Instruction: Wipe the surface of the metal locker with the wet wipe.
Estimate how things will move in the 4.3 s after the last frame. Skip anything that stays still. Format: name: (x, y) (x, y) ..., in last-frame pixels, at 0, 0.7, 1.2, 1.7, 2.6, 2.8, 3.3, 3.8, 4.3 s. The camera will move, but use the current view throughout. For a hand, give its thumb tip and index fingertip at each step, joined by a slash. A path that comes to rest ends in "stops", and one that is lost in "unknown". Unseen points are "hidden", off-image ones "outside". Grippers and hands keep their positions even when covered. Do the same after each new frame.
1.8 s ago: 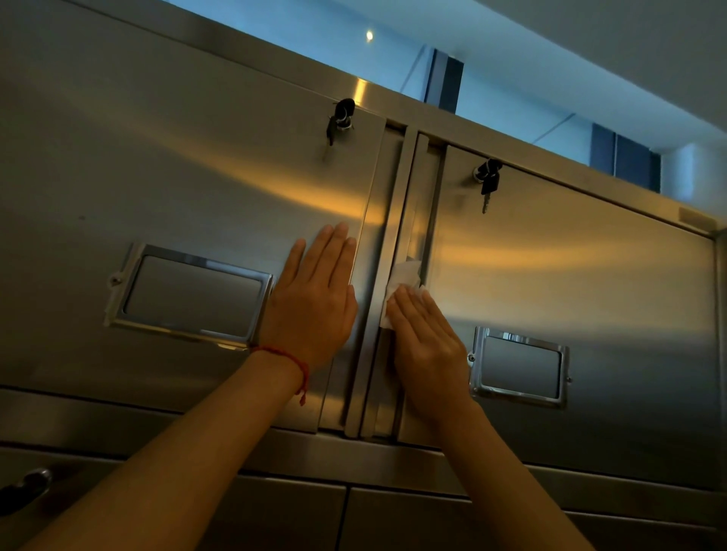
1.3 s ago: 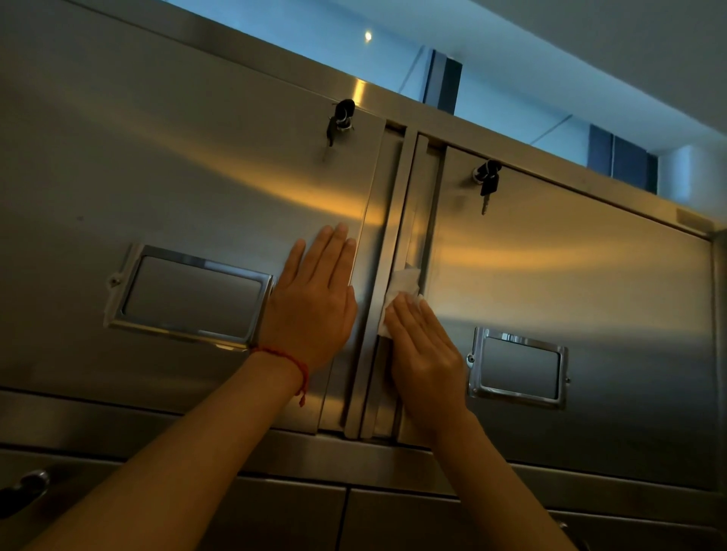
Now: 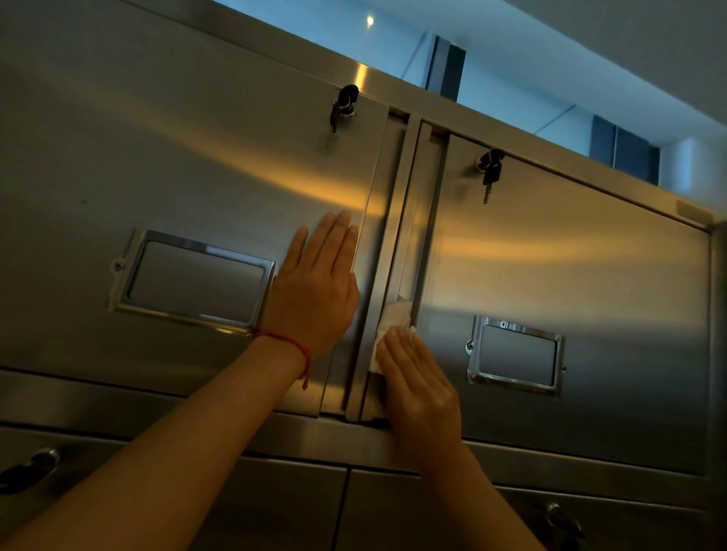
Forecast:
white wet wipe: (392, 329) (388, 358) (384, 372) (381, 382) (386, 360) (383, 378) (392, 329) (389, 345) (392, 334)
right hand: (381, 373)/(385, 343) (375, 394)/(379, 369) (371, 413)/(373, 385) (371, 420)/(370, 397) (377, 399)/(379, 373) (373, 417)/(371, 393) (380, 372)/(386, 342) (378, 385)/(381, 360) (380, 368)/(385, 346)

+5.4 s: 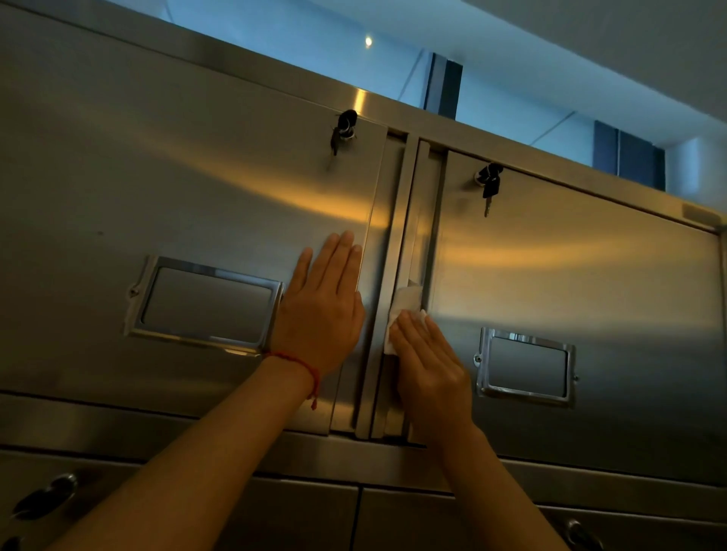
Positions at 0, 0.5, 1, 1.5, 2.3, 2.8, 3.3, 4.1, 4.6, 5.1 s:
white wet wipe: (404, 311) (416, 252) (411, 278) (398, 345) (393, 403) (394, 322) (387, 297) stops
right hand: (395, 359)/(400, 328) (404, 300)/(409, 268) (400, 327)/(407, 292) (387, 388)/(393, 359) (388, 441)/(385, 414) (385, 359)/(386, 334) (377, 339)/(381, 313) (372, 341)/(376, 312) (376, 345)/(376, 317) (378, 354)/(376, 319)

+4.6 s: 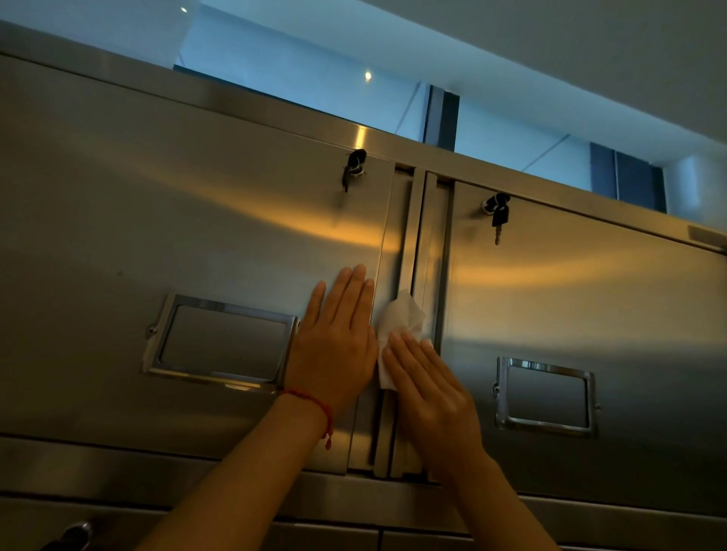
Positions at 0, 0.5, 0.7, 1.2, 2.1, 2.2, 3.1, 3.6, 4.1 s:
white wet wipe: (400, 329) (400, 330) (399, 335) (399, 335) (401, 326) (402, 324) (406, 310) (406, 303) (408, 294)
right hand: (390, 377)/(390, 349) (393, 387)/(390, 351) (384, 396)/(388, 354) (388, 385)/(387, 355) (392, 374)/(390, 345) (391, 371)/(390, 342) (390, 356)/(394, 327) (392, 346)/(395, 319) (393, 335)/(397, 308)

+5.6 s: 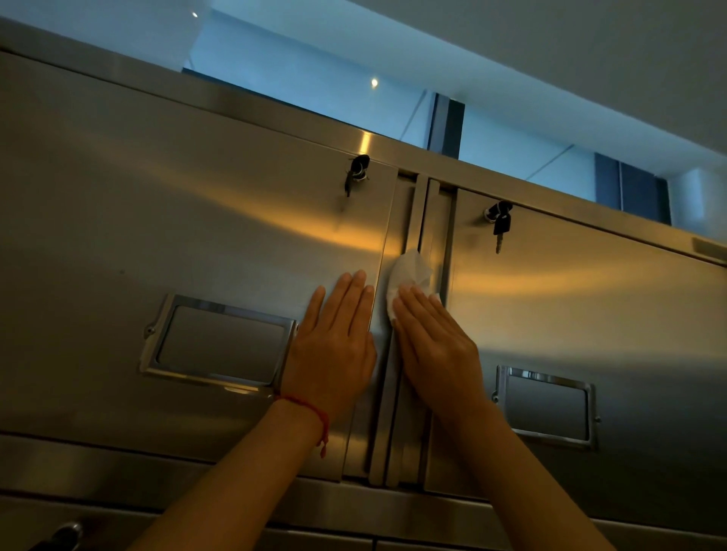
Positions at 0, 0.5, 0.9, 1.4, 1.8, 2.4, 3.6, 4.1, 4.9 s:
white wet wipe: (409, 284) (411, 278) (412, 274) (413, 273) (413, 269) (414, 268) (415, 261) (416, 250) (417, 242)
right hand: (400, 325)/(400, 298) (400, 318)/(402, 292) (400, 313)/(404, 287) (398, 315)/(402, 290) (399, 309)/(403, 286) (400, 315)/(406, 286) (399, 299)/(406, 276) (400, 291)/(408, 266) (399, 276)/(408, 255)

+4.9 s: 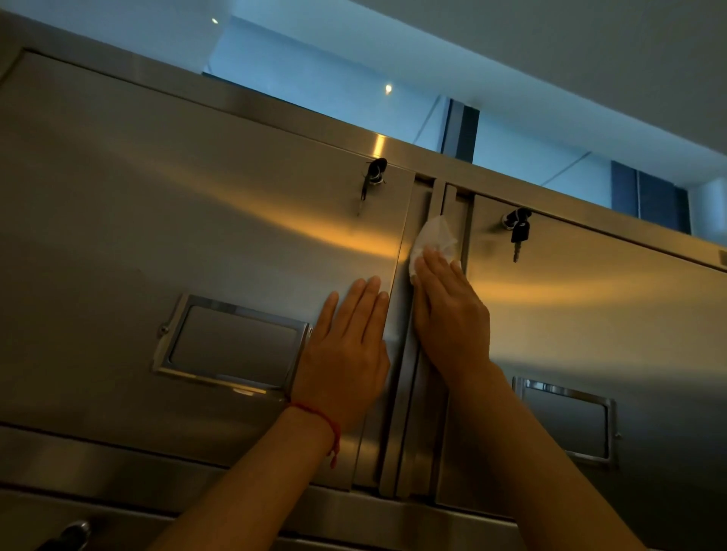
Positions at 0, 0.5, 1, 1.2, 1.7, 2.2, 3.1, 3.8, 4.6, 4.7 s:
white wet wipe: (434, 248) (432, 254) (432, 256) (434, 238) (435, 240) (435, 244) (436, 226) (434, 223) (436, 212) (436, 208)
right hand: (414, 281)/(424, 260) (413, 290)/(422, 270) (411, 289)/(421, 271) (416, 274)/(424, 252) (416, 275)/(424, 254) (415, 277)/(423, 259) (419, 264)/(427, 242) (422, 264)/(424, 240) (423, 249)/(425, 226) (424, 245)/(426, 223)

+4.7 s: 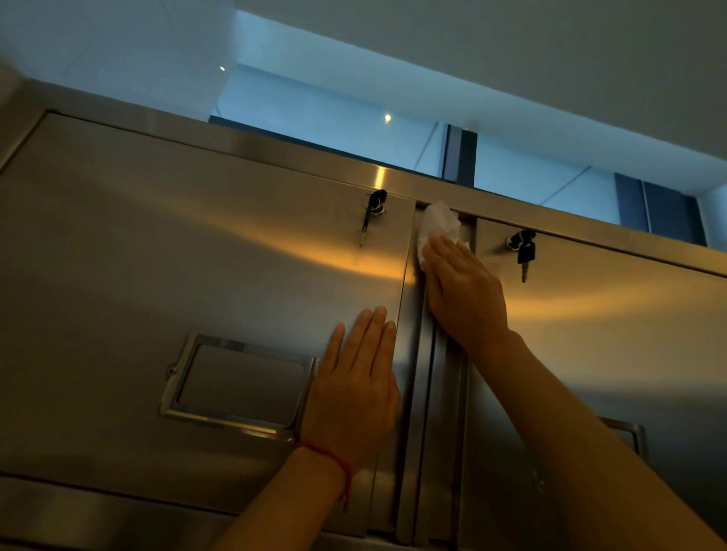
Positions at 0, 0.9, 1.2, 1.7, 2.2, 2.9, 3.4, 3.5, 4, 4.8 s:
white wet wipe: (438, 234) (434, 274) (431, 308) (425, 367) (422, 387) (419, 413) (417, 451) (416, 449) (414, 464) (414, 458)
right hand: (429, 271)/(430, 249) (421, 316)/(425, 291) (419, 351)/(421, 326) (406, 416)/(410, 386) (408, 434)/(408, 405) (410, 466)/(408, 433) (407, 504)/(405, 470) (407, 506)/(405, 471) (403, 521)/(400, 484) (403, 519)/(401, 481)

